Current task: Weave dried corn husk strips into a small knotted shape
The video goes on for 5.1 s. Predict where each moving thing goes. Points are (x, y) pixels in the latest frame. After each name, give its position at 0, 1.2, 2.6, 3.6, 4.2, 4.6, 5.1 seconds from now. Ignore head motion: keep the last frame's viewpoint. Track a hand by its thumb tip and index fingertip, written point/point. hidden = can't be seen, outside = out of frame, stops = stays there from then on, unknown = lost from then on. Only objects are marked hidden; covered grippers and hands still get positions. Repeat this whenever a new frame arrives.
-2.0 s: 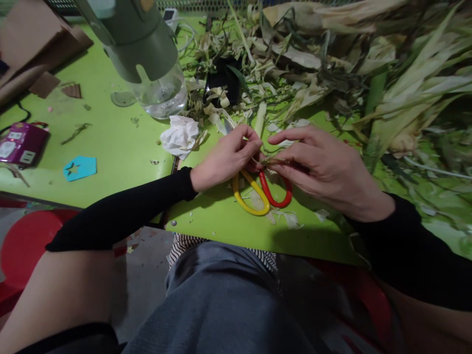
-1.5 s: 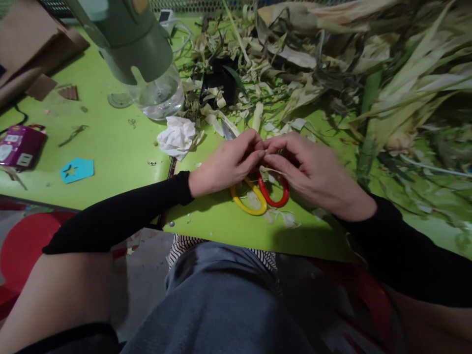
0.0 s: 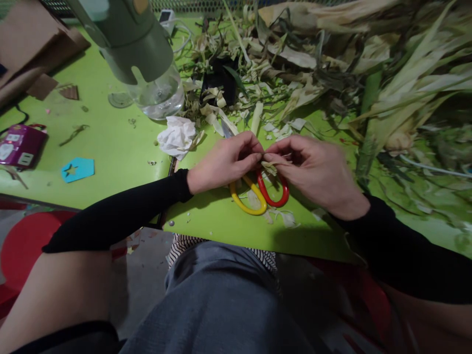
left hand: (259, 156)/(256, 157) (263, 160)/(258, 156) (251, 139)/(248, 142) (253, 160)/(254, 160) (254, 140)/(248, 141) (270, 158)/(260, 158) (267, 145)/(257, 151)
right hand: (263, 156)/(265, 158) (261, 153)/(269, 155) (270, 159)/(271, 163) (262, 160)/(264, 165) (266, 155)/(275, 166) (276, 149)/(281, 166) (275, 148)/(286, 166)

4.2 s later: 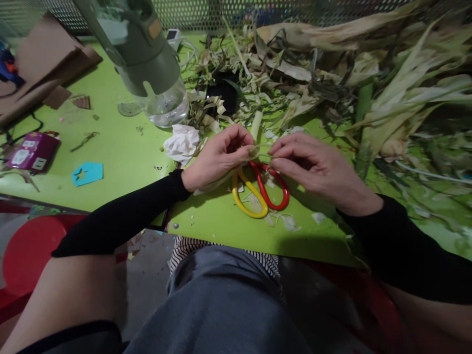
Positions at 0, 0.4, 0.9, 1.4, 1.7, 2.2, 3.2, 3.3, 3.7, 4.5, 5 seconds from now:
woven corn husk strips: (263, 161) (266, 170) (265, 170) (265, 170) (264, 167) (273, 161) (266, 170) (268, 169) (267, 166) (264, 165) (262, 164)
left hand: (255, 146)/(249, 148) (270, 163)/(261, 164) (267, 152)/(258, 157) (272, 163)/(267, 159) (270, 152)/(260, 160) (275, 163)/(264, 163) (272, 165)/(258, 161) (273, 168)/(261, 164) (274, 165)/(261, 161) (273, 162)/(250, 158) (269, 165)/(259, 153)
right hand: (266, 161)/(275, 171) (276, 156)/(281, 172) (275, 154)/(285, 171) (282, 155)/(292, 173) (284, 152)/(296, 172) (272, 146)/(288, 164) (286, 142)/(285, 160) (281, 148)/(281, 165) (279, 141)/(280, 139) (267, 158)/(271, 164) (265, 157)/(265, 162)

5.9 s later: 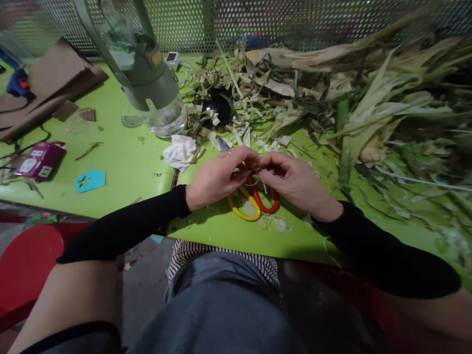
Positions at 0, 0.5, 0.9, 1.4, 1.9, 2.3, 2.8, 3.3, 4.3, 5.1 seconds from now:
woven corn husk strips: (255, 171) (254, 170) (256, 165) (262, 153) (238, 134) (217, 116) (227, 107) (235, 102) (238, 99) (239, 101)
scissors with red and yellow handles: (248, 190) (248, 190) (248, 190) (248, 190) (242, 176) (250, 172) (327, 172) (341, 149) (319, 143) (327, 143)
left hand: (246, 172)/(255, 166) (245, 151)/(245, 141) (244, 152)/(248, 136) (255, 151)/(252, 152) unknown
right hand: (249, 172)/(260, 175) (262, 170)/(265, 171) (259, 167)/(264, 168) (262, 160)/(259, 149) (253, 190)/(252, 179) (268, 183)/(262, 170) (313, 171)/(298, 185) (355, 114)/(312, 177) (303, 160)/(326, 151) (322, 148)/(340, 158)

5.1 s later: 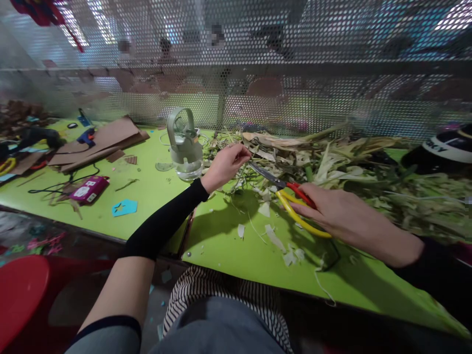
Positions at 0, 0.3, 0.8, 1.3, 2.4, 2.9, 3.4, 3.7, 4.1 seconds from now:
woven corn husk strips: (240, 164) (241, 163) (234, 172) (240, 168) (241, 169) (241, 177) (260, 174) (272, 172) (257, 163)
scissors with red and yellow handles: (288, 194) (291, 198) (293, 204) (293, 201) (290, 201) (279, 211) (282, 215) stops
left hand: (246, 157)/(246, 161) (245, 156)/(246, 159) (245, 152)/(247, 151) (249, 156)/(251, 155) (249, 158)/(252, 157) (245, 153)/(246, 145) (254, 166)/(258, 147) (273, 171)/(269, 165) (254, 146)/(249, 152)
right hand: (287, 196)/(304, 204) (293, 200)/(300, 206) (282, 210)/(292, 216) (294, 193)/(283, 218) (288, 198)/(281, 217) (279, 209)/(287, 209) unknown

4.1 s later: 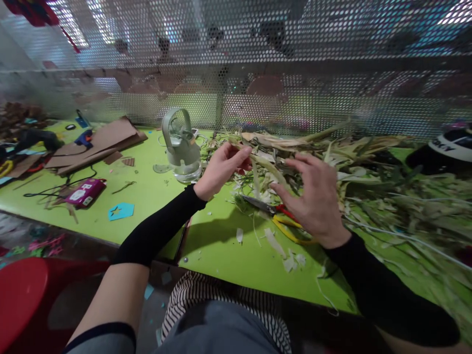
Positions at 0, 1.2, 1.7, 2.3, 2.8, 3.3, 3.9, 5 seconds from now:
woven corn husk strips: (255, 165) (271, 193) (272, 191) (273, 186) (274, 185) (276, 192) (271, 191) (249, 177)
scissors with red and yellow handles: (279, 214) (279, 214) (279, 214) (279, 214) (279, 214) (279, 214) (279, 214) (297, 210)
left hand: (252, 147)/(246, 153) (263, 192)/(259, 196) (261, 193)/(259, 197) (262, 192)/(258, 198) (269, 196)/(264, 204) (272, 193)/(270, 205) (268, 190)/(267, 203) (249, 175)/(250, 183)
right hand: (270, 181)/(275, 174) (270, 182)/(277, 185) (269, 181)/(271, 185) (273, 181)/(283, 185) (267, 188)/(277, 181) (284, 173)/(274, 185) (274, 179)/(275, 192) (285, 218)/(297, 216)

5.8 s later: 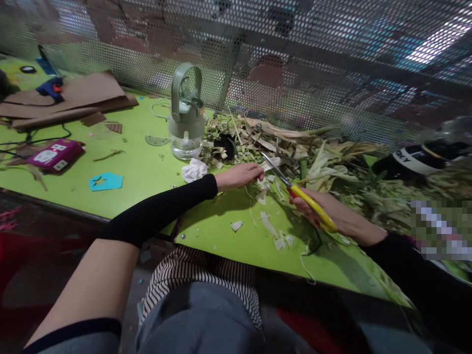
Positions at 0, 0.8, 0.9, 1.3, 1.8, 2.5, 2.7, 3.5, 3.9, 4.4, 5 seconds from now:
woven corn husk strips: (264, 169) (255, 174) (258, 174) (262, 168) (266, 169) (266, 175) (264, 176) (265, 174) (269, 173) (266, 174) (258, 175)
scissors with red and yellow handles: (296, 192) (310, 201) stops
left hand: (264, 168)/(261, 179) (258, 154)/(267, 159) (259, 153)/(271, 159) (266, 173)/(261, 173) (264, 173)/(261, 171) (266, 185)/(260, 188) (264, 182)/(259, 182) (264, 181)/(259, 175) (266, 181)/(259, 179) (262, 171)/(259, 174) (251, 162)/(249, 167)
right hand: (282, 197)/(296, 202) (273, 185)/(269, 190) (255, 185)/(255, 189) (255, 177)/(259, 180) (259, 175)/(266, 176) (267, 168)/(268, 172) (267, 168)/(269, 172) (264, 173)/(274, 170) (265, 170)/(263, 178) (268, 169)/(264, 172) (272, 167)/(268, 171)

